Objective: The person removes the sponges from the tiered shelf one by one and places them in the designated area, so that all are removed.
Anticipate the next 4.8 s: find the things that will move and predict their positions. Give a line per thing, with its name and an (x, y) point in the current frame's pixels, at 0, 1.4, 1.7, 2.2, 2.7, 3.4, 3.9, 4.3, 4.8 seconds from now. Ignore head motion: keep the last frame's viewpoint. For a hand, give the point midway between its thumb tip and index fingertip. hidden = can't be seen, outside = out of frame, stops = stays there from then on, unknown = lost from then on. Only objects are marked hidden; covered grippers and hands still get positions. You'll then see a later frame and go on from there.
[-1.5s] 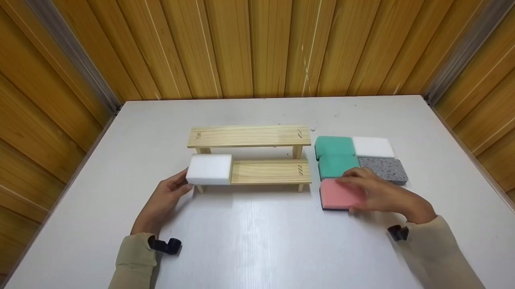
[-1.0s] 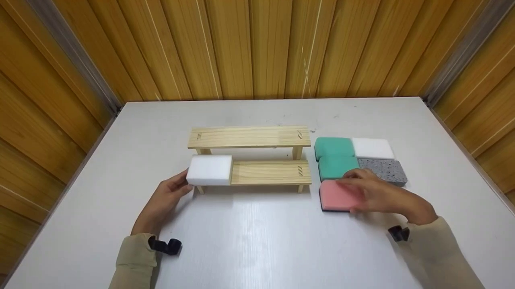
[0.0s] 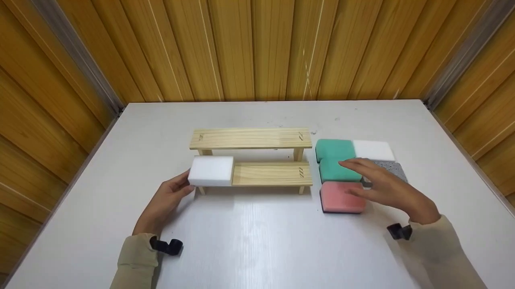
right hand: (348, 181) (290, 166) (275, 165) (254, 167) (239, 168) (221, 173) (216, 174) (217, 176) (219, 179)

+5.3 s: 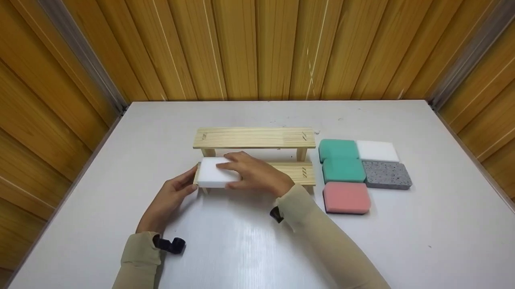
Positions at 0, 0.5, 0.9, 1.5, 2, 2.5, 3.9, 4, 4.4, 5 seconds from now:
white rectangular sponge: (219, 172) (224, 174) (229, 175) (242, 175) (252, 173) (262, 171) (295, 167) (297, 166) (305, 168) (319, 168)
right hand: (226, 179) (231, 182) (237, 183) (250, 183) (260, 181) (270, 177) (304, 174) (307, 174) (314, 174) (331, 174)

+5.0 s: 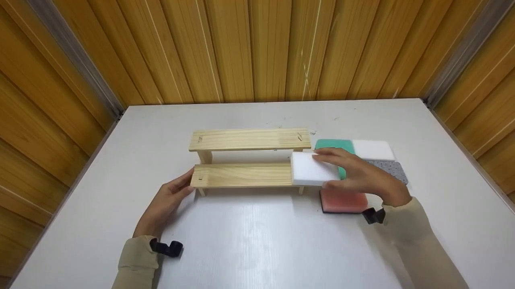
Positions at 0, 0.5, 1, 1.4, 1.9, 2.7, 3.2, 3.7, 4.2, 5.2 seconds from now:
white rectangular sponge: (315, 168) (328, 169) (339, 169) (353, 170) (370, 175) (386, 181) (393, 188) (396, 194) (394, 197) (391, 197)
right hand: (326, 174) (339, 175) (351, 176) (362, 176) (377, 179) (394, 185) (402, 191) (404, 196) (403, 199) (399, 201)

